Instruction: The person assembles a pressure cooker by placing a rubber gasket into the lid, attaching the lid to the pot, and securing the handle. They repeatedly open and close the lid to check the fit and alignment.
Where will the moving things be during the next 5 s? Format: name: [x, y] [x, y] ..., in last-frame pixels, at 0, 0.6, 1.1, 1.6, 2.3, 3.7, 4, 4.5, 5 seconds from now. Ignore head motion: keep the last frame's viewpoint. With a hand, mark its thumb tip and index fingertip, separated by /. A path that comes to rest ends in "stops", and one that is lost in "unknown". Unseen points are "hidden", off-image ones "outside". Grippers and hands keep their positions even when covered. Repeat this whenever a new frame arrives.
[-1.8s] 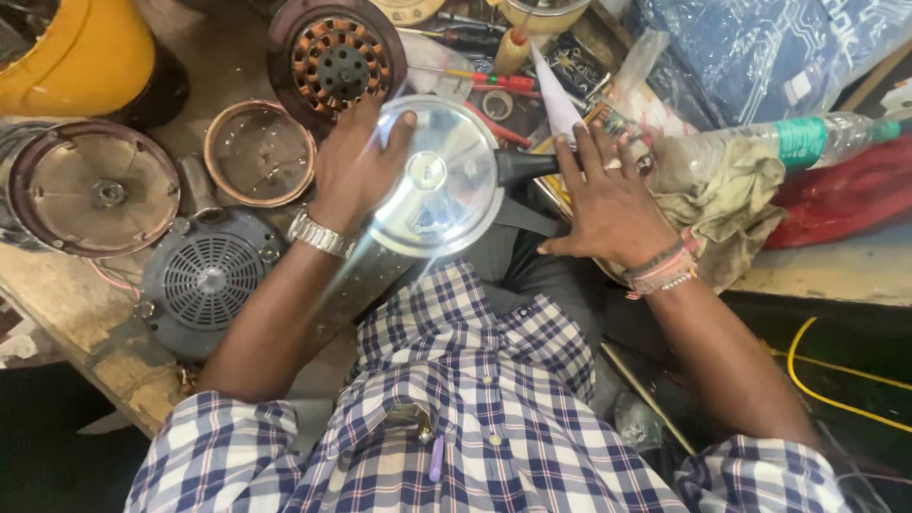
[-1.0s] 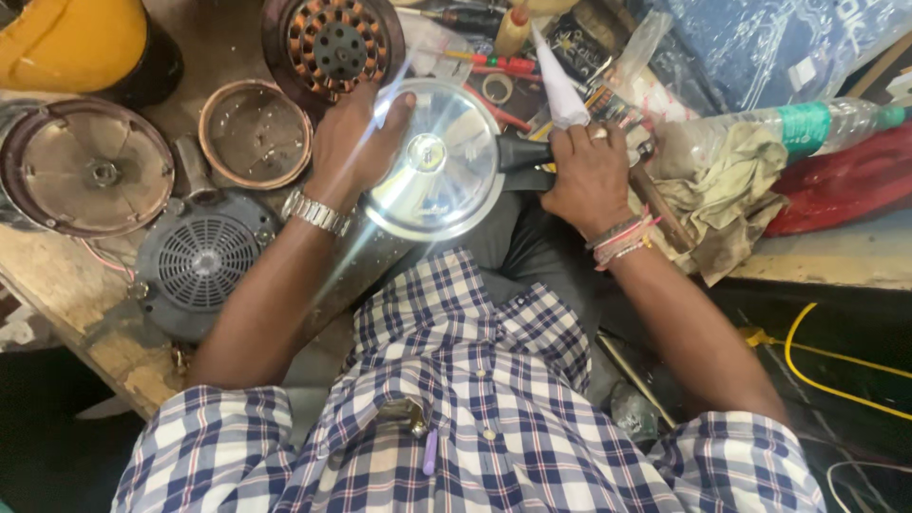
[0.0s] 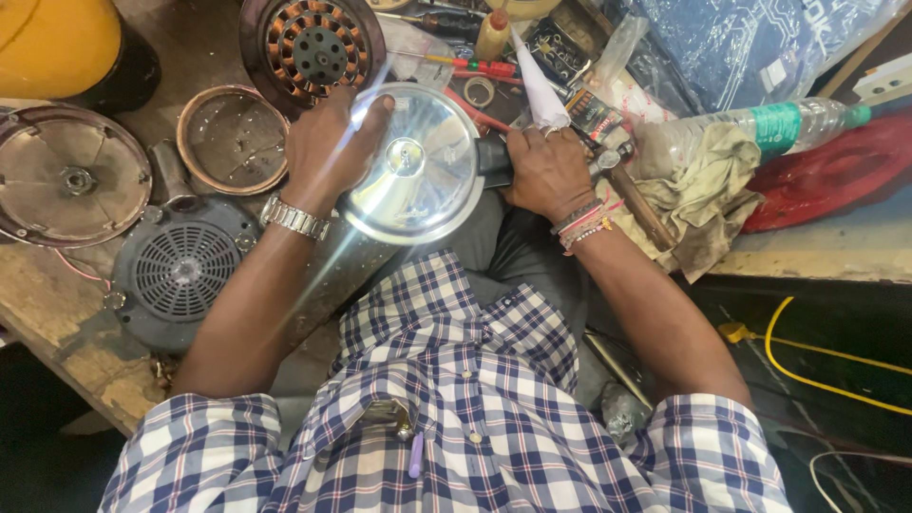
shiny pressure cooker lid with black handle: [406, 160] [404, 156] [406, 155] [407, 154] [404, 151] [561, 100] [550, 106] [530, 124] [592, 103]
aluminium pressure cooker pot: [410, 177] [409, 171] [411, 169] [415, 173] [401, 179] [428, 151] stops
black rubber gasket ring: hidden hidden hidden hidden hidden [568, 104] [556, 108] [536, 126] [107, 152]
left hand: [384, 104]/[355, 105] [380, 101]/[353, 98] [381, 98]/[349, 92] [356, 93]/[333, 80] [323, 144]/[318, 133] [545, 247]/[560, 197] [549, 245]/[570, 193] [567, 237]/[568, 216] [218, 202]/[196, 188]
right hand: [501, 185]/[515, 146] [576, 151]/[557, 142] [579, 134]/[554, 140] [582, 121]/[546, 145] [503, 218]/[517, 176] [515, 237]/[509, 248] [500, 243]/[502, 227] [490, 258]/[495, 264] [534, 238]/[541, 243]

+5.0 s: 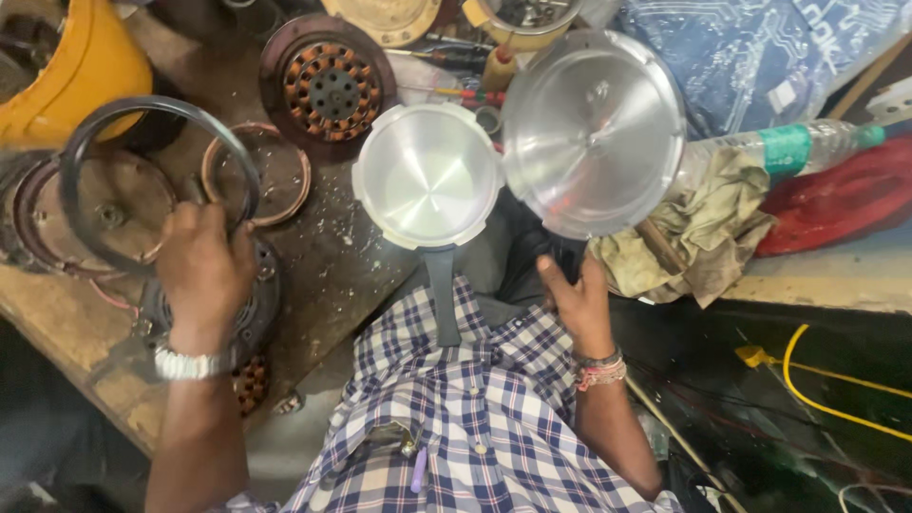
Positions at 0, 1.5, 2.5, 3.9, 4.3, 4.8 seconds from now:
shiny pressure cooker lid with black handle: [593, 135] [436, 175] [523, 290] [462, 198] [434, 182] [428, 178]
aluminium pressure cooker pot: [428, 175] [422, 192] [485, 220] [467, 217] [421, 200] [411, 198]
black rubber gasket ring: [160, 185] [218, 219] stops
hammer with wooden handle: [651, 232] [651, 232] [718, 201] [645, 220] [617, 228] [617, 228]
left hand: [251, 228]/[233, 216] [461, 283]/[465, 265] [446, 292]/[450, 276] [461, 305]/[461, 298] [467, 272]/[471, 273] [449, 284]/[456, 278]
right hand: [541, 261]/[549, 266] [473, 334]/[479, 284] [689, 228]/[701, 201] [640, 225]/[627, 201] [468, 305]/[493, 257] [493, 278]/[510, 233]

